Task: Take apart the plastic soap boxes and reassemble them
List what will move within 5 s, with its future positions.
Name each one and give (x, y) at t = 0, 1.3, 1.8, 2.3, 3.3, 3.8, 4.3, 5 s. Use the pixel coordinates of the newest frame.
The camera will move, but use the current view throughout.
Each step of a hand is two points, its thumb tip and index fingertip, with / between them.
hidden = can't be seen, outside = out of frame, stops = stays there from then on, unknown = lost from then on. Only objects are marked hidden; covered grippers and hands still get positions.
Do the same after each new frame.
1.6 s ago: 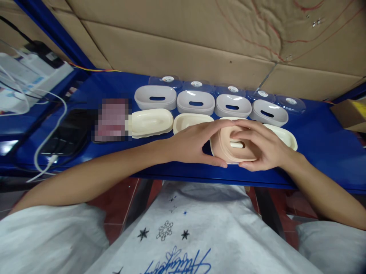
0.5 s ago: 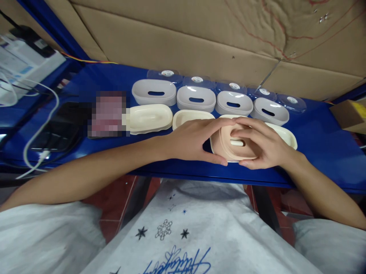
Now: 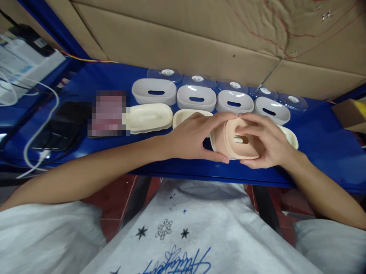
peach slotted soap tray: (239, 139) hidden (312, 122) (311, 121) (310, 119) stops
cream soap box base: (220, 148) (235, 146) (235, 146) (234, 146) (235, 146) (273, 120) (331, 150) (316, 145)
left hand: (230, 162)/(236, 116) (221, 162)/(235, 132) (220, 162)/(232, 135) (219, 162)/(230, 138) (226, 165)/(236, 135) (222, 154)/(240, 134) (221, 153)/(233, 142) (223, 153)/(229, 149)

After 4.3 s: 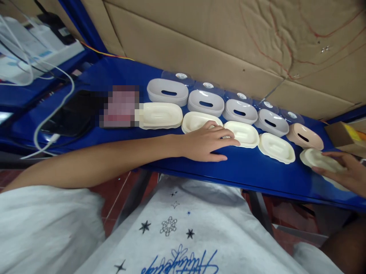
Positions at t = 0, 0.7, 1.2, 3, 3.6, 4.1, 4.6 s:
cream soap box base: (323, 165) (310, 159) (305, 156) hidden (311, 156) stops
left hand: (225, 156)/(237, 147) (227, 157)/(233, 153) (226, 159)/(228, 158) (222, 156)/(224, 155) (213, 117)/(216, 106) (200, 96)/(197, 75) (182, 95)/(181, 83)
right hand: (308, 168)/(314, 157) (307, 153)/(311, 143) (297, 150)/(305, 139) unknown

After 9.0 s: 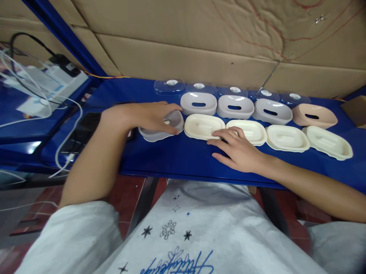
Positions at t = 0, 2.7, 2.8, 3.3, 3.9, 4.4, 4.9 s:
grey slotted soap tray: (162, 126) (169, 134) (170, 142) (201, 157) (198, 159) (197, 162) (196, 164)
cream soap box base: (160, 138) (176, 144) (176, 153) (204, 173) (198, 172) (197, 175) (196, 176)
clear lid with sticker: (170, 87) (174, 73) (188, 96) (204, 152) (200, 156) (199, 158) (197, 160)
left hand: (180, 131)/(183, 112) (179, 146)/(178, 120) (178, 156)/(178, 131) (198, 177)/(188, 135) (197, 179)/(192, 135) (193, 181)/(194, 140) (189, 183)/(194, 149)
right hand: (214, 154)/(208, 144) (179, 98)/(171, 60) (192, 121)/(185, 79) (210, 169)/(203, 131) (200, 180)/(193, 141) (200, 181)/(193, 145) (206, 191)/(195, 151)

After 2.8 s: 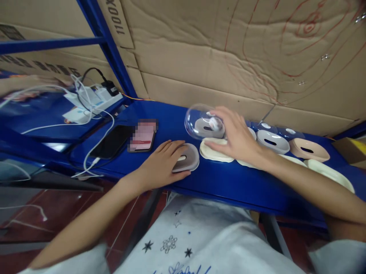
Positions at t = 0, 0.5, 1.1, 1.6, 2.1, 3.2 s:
grey slotted soap tray: (183, 158) (210, 175) (207, 176) (207, 178) (206, 180) (186, 112)
cream soap box base: (186, 169) (211, 191) (207, 189) (205, 191) (204, 191) (185, 118)
clear lid with sticker: (205, 123) (213, 170) (208, 174) (207, 176) (206, 177) (186, 109)
left hand: (189, 171)/(191, 149) (205, 194)/(201, 154) (204, 195)/(204, 154) (201, 197)/(206, 158) (197, 199)/(205, 166) (184, 120)/(187, 102)
right hand: (206, 143)/(206, 113) (218, 187)/(216, 152) (207, 196)/(207, 159) (208, 198)/(205, 163) (213, 208)/(208, 167) (209, 188)/(202, 167)

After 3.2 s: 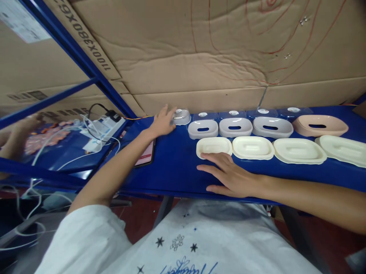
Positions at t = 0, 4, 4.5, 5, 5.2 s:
left hand: (178, 126)/(178, 109) (186, 135)/(175, 153) unknown
right hand: (207, 188)/(197, 168) (214, 152)/(202, 159) (214, 149)/(204, 154) (214, 153)/(203, 158) (215, 156)/(203, 161)

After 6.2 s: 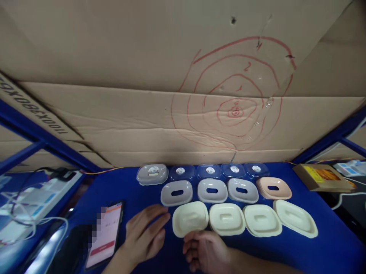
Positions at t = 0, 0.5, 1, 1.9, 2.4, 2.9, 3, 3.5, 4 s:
grey slotted soap tray: (177, 193) (177, 193) (186, 203) (192, 216) (179, 206) (178, 208) (178, 209) (181, 207) (180, 205)
cream soap box base: (190, 219) (190, 219) (190, 219) (191, 228) (177, 216) (177, 217) (176, 218) (180, 216) (178, 214)
clear lid with sticker: (182, 173) (182, 173) (182, 173) (183, 173) (188, 173) (183, 207) (182, 208) (184, 206) (182, 204)
left hand: (161, 220)/(170, 213) (170, 208)/(175, 187) (177, 222)/(174, 187) (182, 233)/(187, 200) (171, 223)/(171, 188) (174, 224)/(171, 185) (173, 224)/(172, 185) (175, 223)/(176, 187) (133, 230)/(121, 208)
right hand: (195, 232)/(184, 241) (197, 235)/(187, 240) (204, 245)/(196, 239) (187, 181)/(181, 170) (184, 186)/(184, 170) (182, 220)/(176, 201) (180, 221)/(174, 201) (183, 220)/(177, 201) (183, 219)/(178, 199)

